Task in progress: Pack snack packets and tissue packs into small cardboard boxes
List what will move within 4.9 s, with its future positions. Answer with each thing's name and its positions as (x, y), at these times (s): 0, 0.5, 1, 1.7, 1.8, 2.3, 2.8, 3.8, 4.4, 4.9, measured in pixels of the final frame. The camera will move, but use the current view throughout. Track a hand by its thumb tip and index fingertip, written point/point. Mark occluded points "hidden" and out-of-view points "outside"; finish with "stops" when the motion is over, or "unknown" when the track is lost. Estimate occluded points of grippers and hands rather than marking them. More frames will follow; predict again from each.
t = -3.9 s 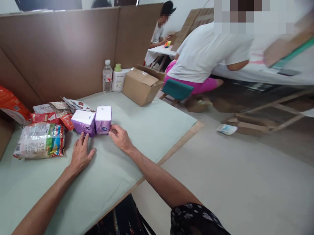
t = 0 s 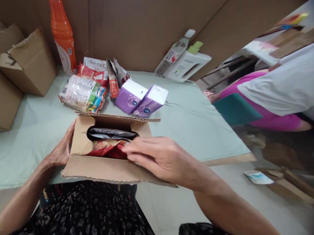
small open cardboard box: (112, 147) (113, 141) (113, 138) (112, 139) (113, 140) (111, 144) (113, 147) (115, 139) stops
white flat snack pouch: (112, 134) (101, 133) (188, 43) (118, 72) stops
red snack bag: (109, 149) (109, 149) (109, 149) (109, 149) (109, 149) (99, 148) (117, 123) hidden (137, 92) (137, 93)
right hand: (128, 152)/(119, 153) (114, 132)/(112, 138) (191, 52)/(190, 70) (124, 118)/(117, 122) (123, 118)/(115, 123) (109, 144)/(102, 145) (126, 125)/(117, 132) unknown

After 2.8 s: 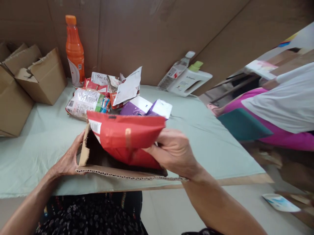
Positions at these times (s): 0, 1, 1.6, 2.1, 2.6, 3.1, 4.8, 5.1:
small open cardboard box: (120, 160) (123, 152) (122, 152) (122, 152) (123, 149) (122, 149) (114, 157) (114, 157)
red snack bag: (127, 137) hidden (143, 105) (144, 107) (140, 105) (142, 102) (173, 114) (170, 91)
left hand: (92, 170)/(86, 129) (90, 170)/(85, 131) (90, 172)/(86, 129) (89, 172)/(85, 130) (90, 172)/(84, 130) (91, 173)/(86, 132) (83, 176)/(81, 132) (82, 175)/(82, 134)

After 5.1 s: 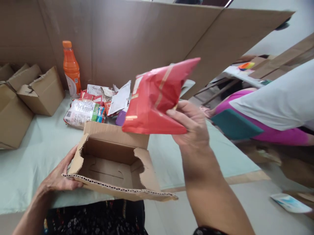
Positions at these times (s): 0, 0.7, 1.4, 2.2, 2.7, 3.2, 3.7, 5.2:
small open cardboard box: (113, 163) (121, 173) (101, 168) (100, 175) (97, 166) (97, 166) (100, 171) (104, 182)
red snack bag: (156, 99) (109, 103) stops
large colorful clear cracker bag: (85, 114) (85, 114) (82, 119) (92, 142) (118, 146) (117, 127) (116, 112) (113, 130)
left hand: (82, 183)/(81, 142) (83, 196)/(86, 147) (68, 190)/(64, 150) (69, 184)/(67, 146) (70, 186)/(65, 144) (70, 186)/(65, 145) (62, 166)/(58, 133) (80, 180)/(84, 157)
right hand: (165, 109)/(169, 111) (108, 115)/(106, 115) (82, 114)/(86, 111) (115, 149)/(129, 151) (150, 143)/(154, 158) unknown

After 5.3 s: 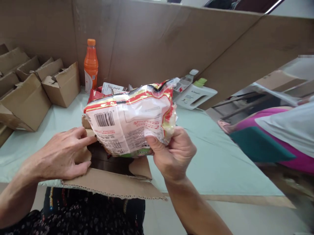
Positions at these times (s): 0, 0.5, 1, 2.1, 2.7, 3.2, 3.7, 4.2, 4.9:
small open cardboard box: (115, 170) (111, 167) (112, 168) (113, 155) (114, 159) (117, 157) (119, 157) (120, 153) (119, 151)
large colorful clear cracker bag: (132, 121) (124, 124) (107, 139) (110, 155) (113, 157) (117, 158) (118, 157) (116, 158) (117, 153)
left hand: (89, 158)/(98, 145) (72, 146)/(76, 145) (68, 145)/(76, 139) (90, 153)/(99, 146) (89, 146)/(98, 144) (100, 147)/(103, 152) (99, 159)/(106, 147) (88, 162)/(100, 152) (90, 158)/(98, 152)
right hand: (148, 134)/(153, 139) (141, 139)/(148, 144) (128, 144)/(129, 152) (137, 140)/(128, 146) (138, 150)/(131, 154) (143, 149)/(140, 151) (147, 152)/(143, 153) (146, 155)/(142, 156) (144, 141)/(141, 143)

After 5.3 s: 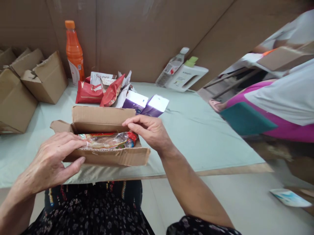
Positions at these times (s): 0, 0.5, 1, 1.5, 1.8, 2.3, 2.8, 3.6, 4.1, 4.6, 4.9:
small open cardboard box: (105, 139) (106, 141) (105, 140) (105, 142) (105, 143) (109, 145) (114, 148) (108, 149) (106, 147) (103, 149) (103, 146)
white flat snack pouch: (123, 94) (123, 94) (123, 94) (123, 94) (123, 94) (123, 94) (123, 94) (123, 94) (117, 95) (105, 123) (99, 138)
large colorful clear cracker bag: (107, 141) (103, 142) (100, 142) (98, 143) (95, 144) (103, 147) (109, 150) (103, 146) stops
left hand: (81, 155)/(87, 146) (80, 155)/(87, 147) (79, 156)/(88, 146) (76, 159)/(87, 149) (77, 158)/(87, 149) (75, 157)/(86, 149) (81, 158)/(93, 152) (74, 163)/(86, 160) (73, 163)/(83, 159) (75, 158)/(80, 155) (73, 158)/(81, 156)
right hand: (126, 125)/(123, 127) (115, 132)/(112, 135) (104, 133)/(102, 138) (104, 137)/(99, 133) (98, 140)/(99, 142) (111, 145)/(109, 148) (120, 166)/(110, 153) (144, 111)/(137, 111) (127, 86)/(126, 92) unknown

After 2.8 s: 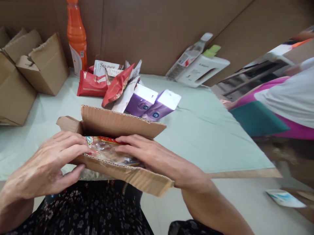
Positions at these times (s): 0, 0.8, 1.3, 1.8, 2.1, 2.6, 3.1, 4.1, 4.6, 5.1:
small open cardboard box: (118, 150) (111, 149) (108, 147) (105, 150) (106, 146) (106, 145) (107, 147) (109, 149) (108, 146) (107, 143)
white flat snack pouch: (127, 93) (127, 93) (123, 88) (108, 119) (100, 135) (96, 136) (104, 139) stops
grey-white flat snack pouch: hidden hidden hidden hidden hidden hidden hidden (95, 114) (102, 127) (105, 136)
red snack bag: (117, 86) (117, 86) (117, 86) (117, 86) (117, 86) (117, 86) (114, 91) (117, 94) stops
large colorful clear cracker bag: (112, 151) (106, 149) stops
left hand: (80, 159)/(94, 154) (73, 163)/(86, 161) (72, 162)/(83, 159) (75, 159)/(80, 156) (72, 159)/(81, 156) (72, 159)/(83, 153) (72, 163)/(82, 151) (75, 159)/(85, 149) (76, 160)/(83, 153) (69, 157)/(70, 141)
right hand: (124, 168)/(113, 153) (157, 109)/(149, 109) (136, 78)/(133, 85) unknown

